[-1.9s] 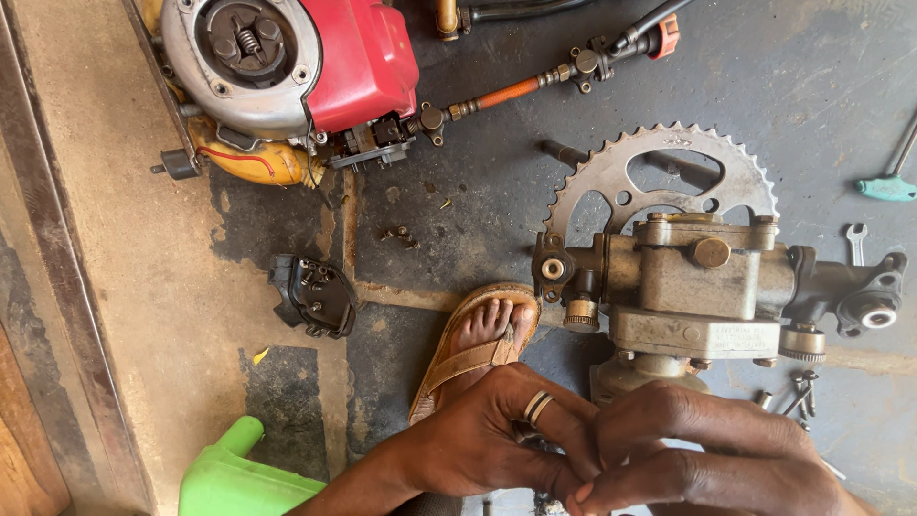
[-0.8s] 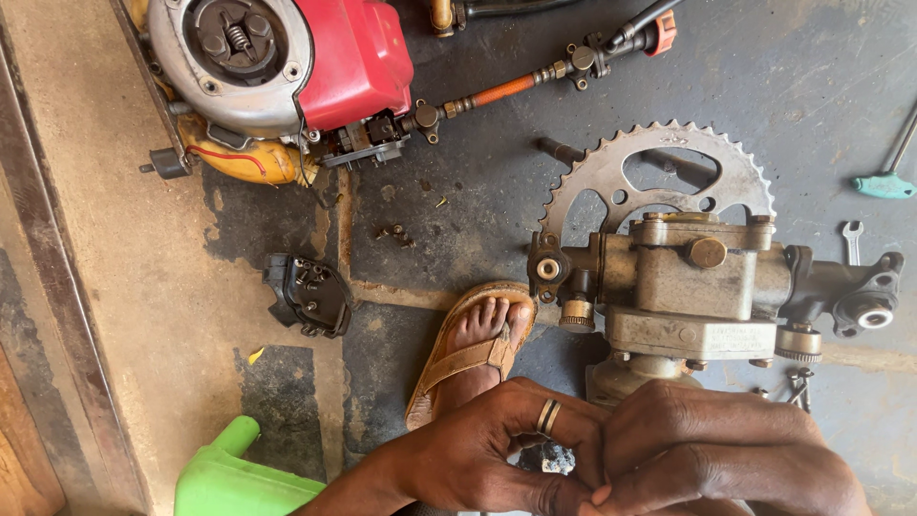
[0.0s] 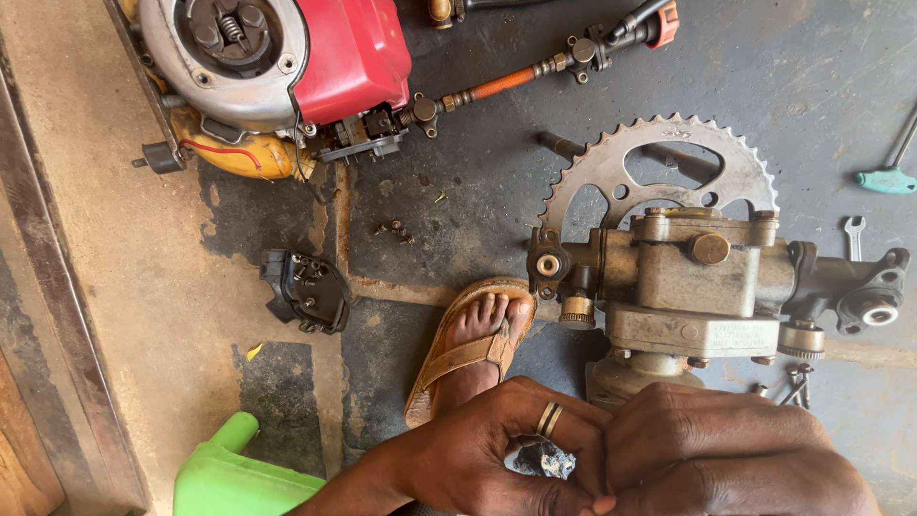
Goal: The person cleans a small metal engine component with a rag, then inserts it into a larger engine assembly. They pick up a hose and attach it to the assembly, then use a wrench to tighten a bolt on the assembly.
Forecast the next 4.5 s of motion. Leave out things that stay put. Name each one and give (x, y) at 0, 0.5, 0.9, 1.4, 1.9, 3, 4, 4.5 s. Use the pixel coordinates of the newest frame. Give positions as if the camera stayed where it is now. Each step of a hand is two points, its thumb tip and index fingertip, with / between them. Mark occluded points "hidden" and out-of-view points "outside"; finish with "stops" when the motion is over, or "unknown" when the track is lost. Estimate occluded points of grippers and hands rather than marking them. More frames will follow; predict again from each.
black hose with brass fittings: (480, 3) (480, 3) (480, 3) (480, 3) (480, 3) (480, 3) (480, 3) outside
left hand: outside outside outside outside (583, 514)/outside (511, 413)/(512, 418) (458, 195)/(446, 162) outside
right hand: outside outside outside outside outside/(631, 512) (812, 417)/(809, 415) outside (893, 367)/(909, 357)

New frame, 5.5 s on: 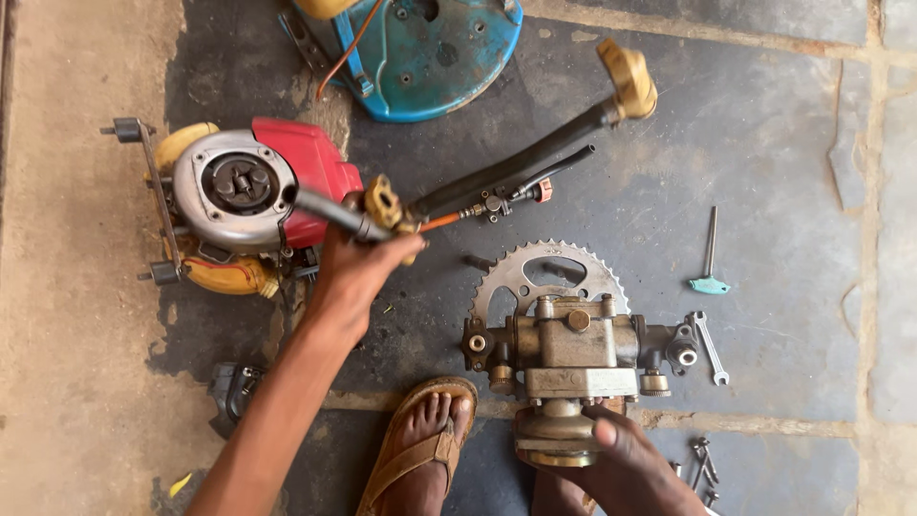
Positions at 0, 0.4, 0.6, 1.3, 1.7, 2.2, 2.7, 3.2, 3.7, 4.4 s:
grey metal pump assembly: (576, 353) (578, 368) (621, 392) (744, 425) (608, 369) (596, 344) (591, 347) (589, 348) (617, 337) (647, 351)
black hose with brass fittings: (466, 186) (436, 243) (428, 250) (497, 356) (471, 395) (472, 387) (468, 384) (456, 381) (734, 315) (734, 315)
left hand: (420, 243)/(396, 216) (391, 319)/(350, 251) (384, 338)/(341, 263) (486, 410)/(452, 375) (486, 407)/(451, 366) (496, 382)/(454, 342) (491, 386)/(456, 339) (490, 416)/(459, 325) (699, 355)/(674, 258) (654, 301)/(636, 294)
right hand: (599, 416)/(566, 409) (591, 435)/(554, 390) (598, 438)/(556, 392) (630, 453)/(572, 403) (660, 450)/(591, 396) (636, 427)/(599, 379) (631, 433)/(586, 390) (615, 439)/(573, 383) (586, 432)/(546, 398) (599, 433)/(543, 393)

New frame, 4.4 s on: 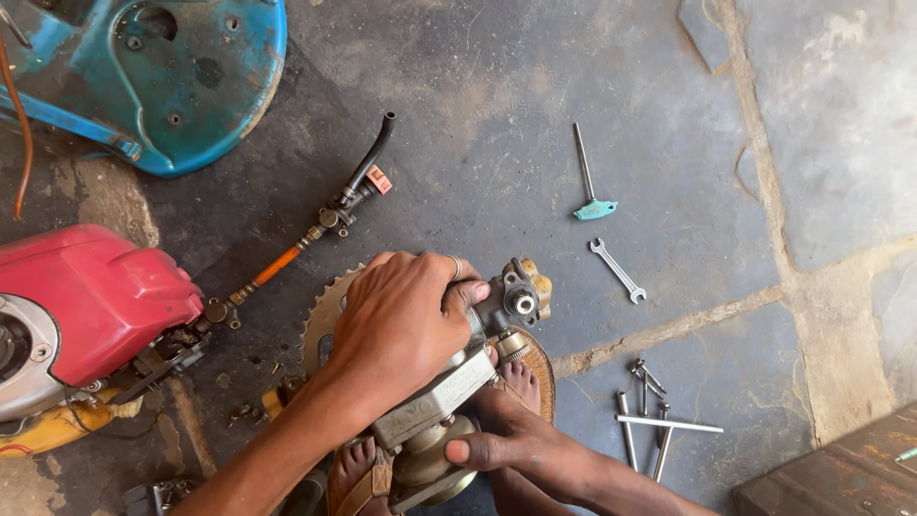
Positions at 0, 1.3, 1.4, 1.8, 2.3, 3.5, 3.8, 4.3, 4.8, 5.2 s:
grey metal pump assembly: (447, 376) (419, 381) (415, 381) (416, 382) (430, 374) (440, 364) (433, 371) stops
black hose with brass fittings: (279, 401) (291, 394) (287, 392) (289, 389) (306, 389) (336, 485) (333, 490) (332, 492) (339, 488) (328, 496)
left hand: (480, 287)/(469, 282) (526, 370)/(520, 305) (523, 379)/(518, 312) (513, 364)/(516, 313) (523, 360)/(508, 314) (512, 309)/(507, 291) (501, 311)/(469, 305) (498, 311)/(471, 311) (514, 306)/(476, 307) (513, 300)/(468, 312)
right hand: (465, 450)/(436, 401) (535, 285)/(519, 292) (547, 276)/(537, 276) (550, 287)/(531, 298) (572, 285)/(556, 299) (567, 341)/(561, 295) (569, 341)/(570, 294) (560, 359)/(564, 287) (544, 386)/(526, 368) (551, 365)/(523, 362)

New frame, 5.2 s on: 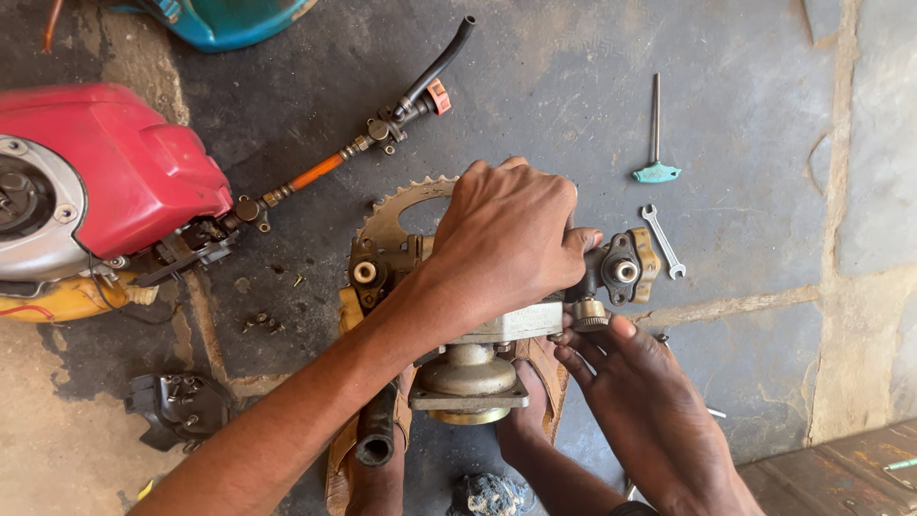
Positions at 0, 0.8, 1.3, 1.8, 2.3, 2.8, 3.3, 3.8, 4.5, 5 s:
black hose with brass fittings: (377, 416) (383, 419) (384, 419) (377, 407) (366, 417) (371, 415) (368, 414) (367, 418) (377, 427) (359, 383)
left hand: (592, 245)/(540, 251) (592, 237)/(543, 244) (588, 240)/(535, 248) (575, 235)/(538, 232) (567, 244)/(537, 237) (592, 248)/(543, 239) (585, 247)/(532, 251) (586, 247)/(542, 245) (584, 243)/(541, 246) (448, 192)/(455, 190)
right hand: (624, 321)/(587, 314) (607, 318)/(574, 309) (613, 314)/(577, 306) (608, 320)/(575, 309) (598, 341)/(581, 317) (606, 328)/(581, 310) (599, 349)/(575, 330) (649, 286)/(639, 244) (651, 292)/(638, 250) (675, 283)/(658, 253)

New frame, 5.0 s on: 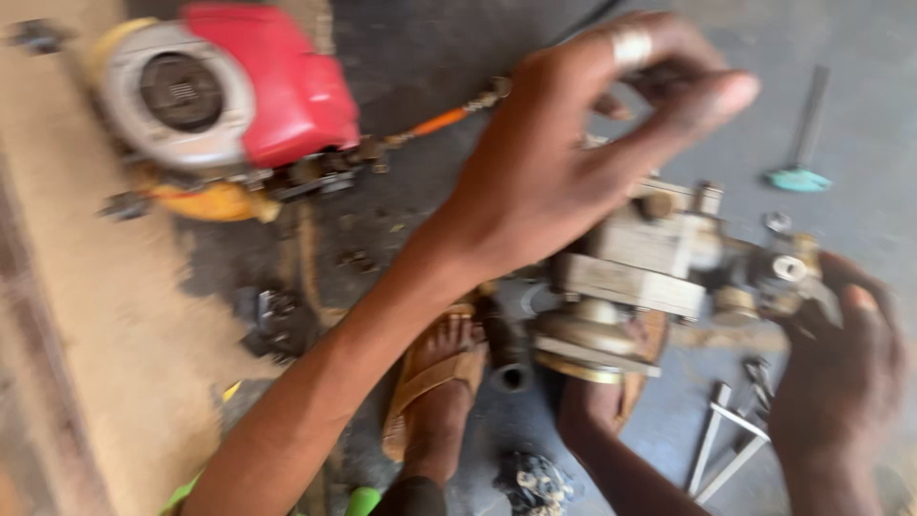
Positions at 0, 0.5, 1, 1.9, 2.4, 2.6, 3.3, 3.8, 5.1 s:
grey metal pump assembly: (638, 251) (638, 251) (638, 251) (638, 251) (638, 251) (638, 251) (638, 251) (619, 271) (632, 301)
black hose with brass fittings: (504, 341) (504, 341) (504, 341) (504, 341) (504, 341) (504, 341) (504, 341) (504, 341) (511, 256)
long steel bolt: hidden hidden hidden hidden hidden hidden (898, 358) (858, 350) (804, 348)
left hand: (713, 116)/(687, 127) (218, 434)/(344, 346) (317, 507)/(414, 432) (444, 420)/(430, 428) outside/(489, 479) (505, 515)/(505, 507) (792, 332)/outside (782, 326)/(836, 277) (759, 290)/(789, 244)
right hand: (834, 301)/(816, 265) (592, 323)/(583, 292) (479, 324)/(470, 300) (848, 455)/(850, 437) (753, 383)/(765, 365) (780, 386)/(782, 370) outside (902, 373)/(901, 351) (838, 364)/(848, 341)

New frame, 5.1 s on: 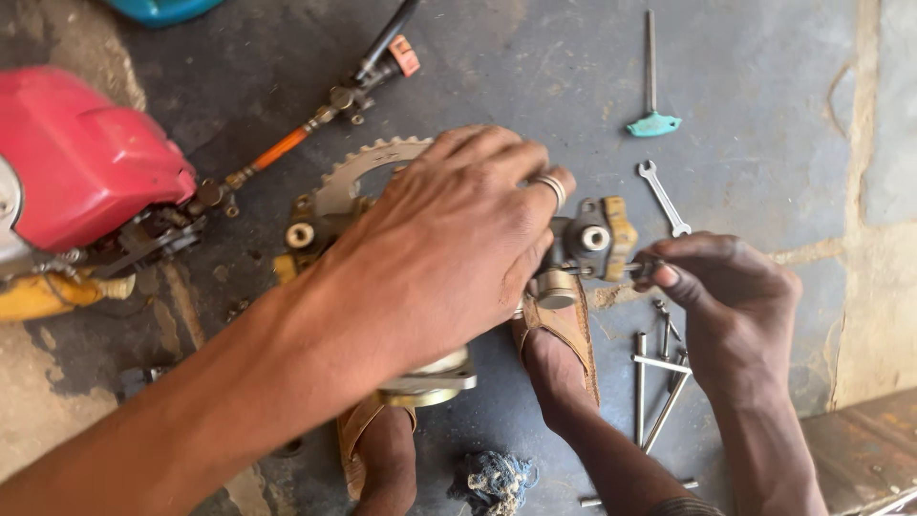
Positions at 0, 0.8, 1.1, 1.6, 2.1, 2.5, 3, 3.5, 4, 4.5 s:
black hose with brass fittings: (288, 268) (318, 296) (313, 295) (301, 293) (293, 293) stops
left hand: (533, 231)/(553, 178) (562, 253)/(570, 194) (505, 232)/(533, 230) (512, 240)/(517, 226) (532, 251)/(529, 209) (527, 247)/(531, 202) stops
right hand: (656, 274)/(661, 249) (653, 257)/(649, 274) (671, 240)/(647, 293) (661, 237)/(642, 287) (647, 243)/(636, 294) (657, 238)/(640, 290) (650, 255)/(631, 286) (639, 285)/(628, 284) (638, 259)/(623, 281) (642, 254)/(619, 283)

